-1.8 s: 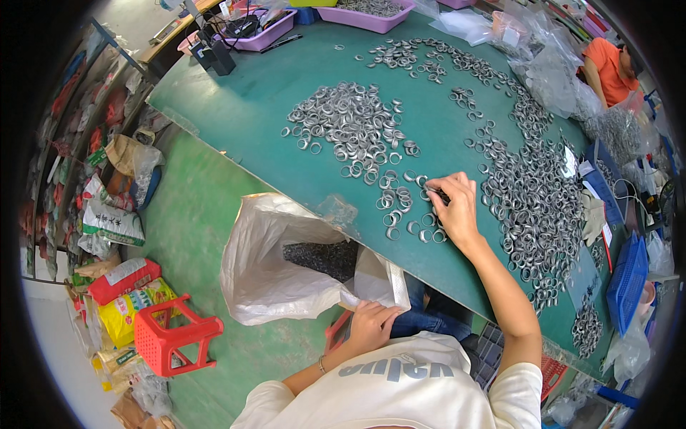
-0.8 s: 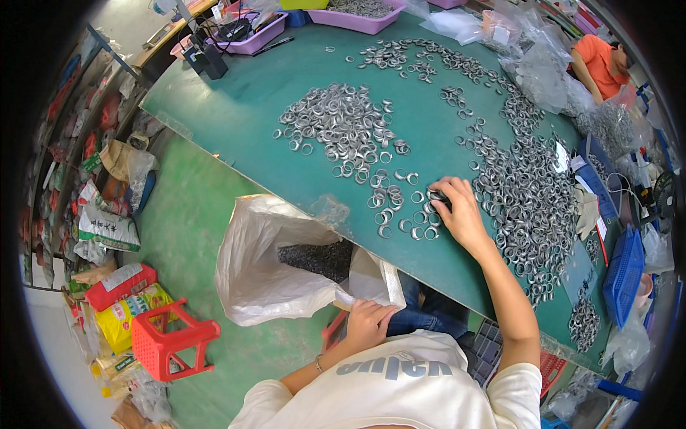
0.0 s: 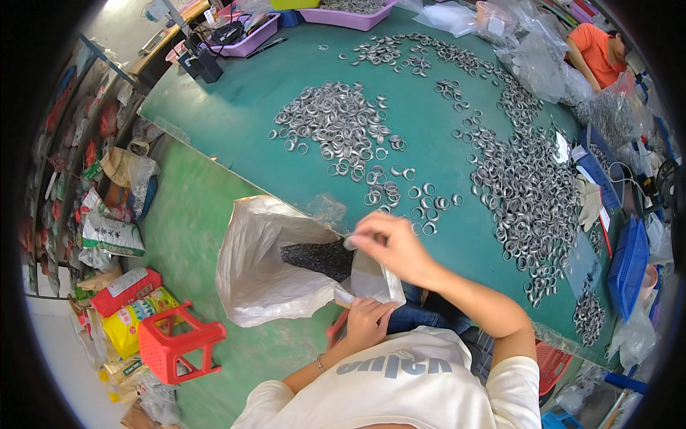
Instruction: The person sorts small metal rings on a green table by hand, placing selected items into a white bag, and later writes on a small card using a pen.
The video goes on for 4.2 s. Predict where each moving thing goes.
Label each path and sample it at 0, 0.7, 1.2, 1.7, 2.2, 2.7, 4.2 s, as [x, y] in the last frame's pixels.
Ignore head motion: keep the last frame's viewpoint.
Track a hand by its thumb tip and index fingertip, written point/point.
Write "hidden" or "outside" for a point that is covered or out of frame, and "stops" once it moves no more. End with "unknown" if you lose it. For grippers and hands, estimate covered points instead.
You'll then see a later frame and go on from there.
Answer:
small metal ring: hidden [436, 195] [349, 249] hidden hidden hidden hidden
small metal ring: hidden hidden hidden [392, 189] [350, 245] hidden hidden
right hand: [354, 244]/[354, 238] [441, 204]/[438, 195] [358, 246]/[358, 241] [397, 196]/[397, 190] [359, 248]/[358, 243] [404, 206]/[404, 198] [374, 205]/[377, 203]

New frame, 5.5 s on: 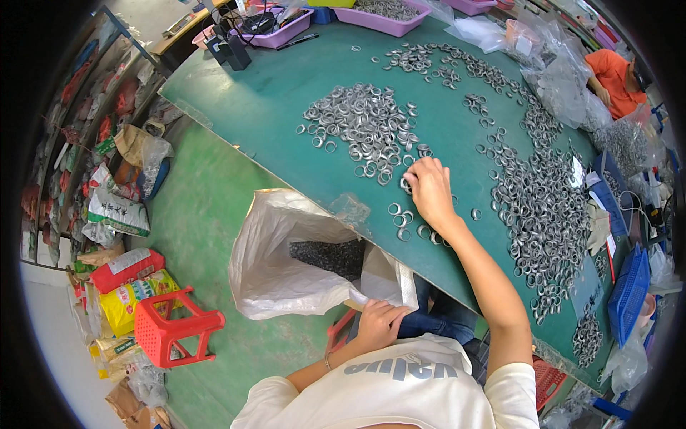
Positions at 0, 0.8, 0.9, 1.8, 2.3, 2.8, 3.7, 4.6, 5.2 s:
small metal ring: hidden hidden hidden [429, 182] [415, 191] hidden hidden hidden hidden
small metal ring: hidden hidden hidden hidden hidden [430, 197] [350, 250] hidden hidden
right hand: [407, 177]/[410, 175] [382, 180]/[382, 168] [393, 189]/[392, 180] [429, 189]/[430, 184] [412, 201]/[412, 199] [431, 199]/[430, 189] [377, 226]/[378, 217] [415, 205]/[410, 199] [421, 213]/[418, 207]

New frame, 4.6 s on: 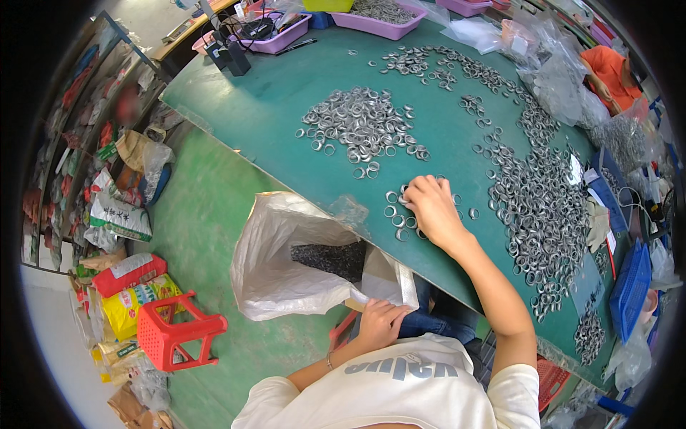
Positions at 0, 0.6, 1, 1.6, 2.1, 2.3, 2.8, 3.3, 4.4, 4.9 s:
small metal ring: hidden hidden hidden hidden hidden hidden [453, 208] [424, 218] hidden hidden
small metal ring: hidden hidden hidden hidden hidden hidden hidden hidden [448, 238] [363, 268]
right hand: [414, 205]/[409, 199] [419, 213]/[416, 207] [418, 210]/[421, 205] [408, 227]/[407, 220] [444, 223]/[449, 214] [452, 221]/[459, 213] [452, 218]/[451, 208] [424, 227]/[421, 215] [447, 248]/[448, 241] [399, 260]/[403, 243]

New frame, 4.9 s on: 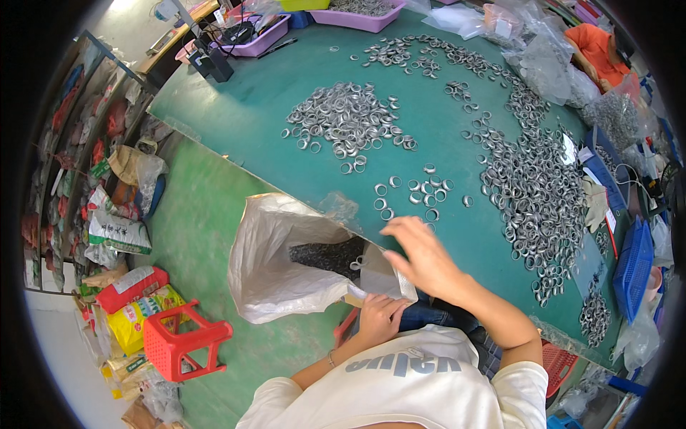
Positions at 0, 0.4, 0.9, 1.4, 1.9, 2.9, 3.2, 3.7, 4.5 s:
small metal ring: hidden [427, 224] [402, 233] hidden hidden hidden hidden hidden hidden
small metal ring: hidden hidden hidden hidden hidden hidden [451, 180] [356, 263] hidden
right hand: [392, 253]/[394, 236] [424, 235]/[429, 228] [401, 243]/[405, 236] [426, 225]/[432, 212] [429, 207]/[434, 204] [439, 195]/[446, 192] [450, 186]/[455, 183] [378, 253]/[375, 237] [463, 201]/[468, 194]

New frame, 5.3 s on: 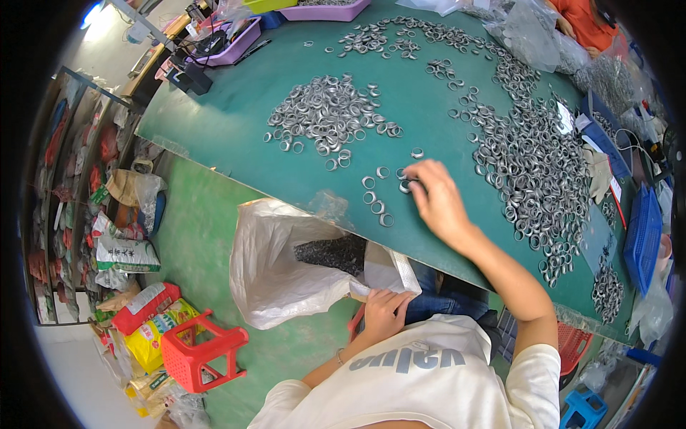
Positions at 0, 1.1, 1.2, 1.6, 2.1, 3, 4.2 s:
small metal ring: hidden [414, 189] [414, 189] [421, 197] [430, 200] [435, 227] [489, 196]
right hand: [410, 191]/[406, 180] [425, 185]/[418, 176] [425, 187]/[419, 175] [425, 198]/[423, 189] [436, 206]/[424, 191] [446, 235]/[430, 212] [501, 198]/[499, 182]

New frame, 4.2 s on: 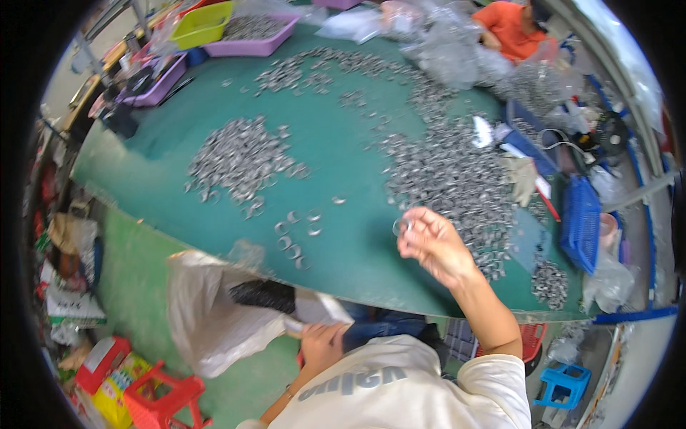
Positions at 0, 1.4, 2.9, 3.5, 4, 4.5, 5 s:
white woven bag: [244, 309] hidden [237, 301] [236, 303] [235, 303] [243, 307] [251, 322]
small metal ring: [314, 231] [315, 230] [265, 298] hidden hidden hidden hidden
small metal ring: [301, 263] [301, 263] hidden [298, 251] [267, 289] hidden hidden
right hand: [415, 227]/[412, 210] [324, 237]/[326, 229] [285, 300]/[283, 287] [304, 260]/[304, 251] [277, 299]/[272, 290] [343, 297]/[355, 302] [545, 237]/[549, 231]

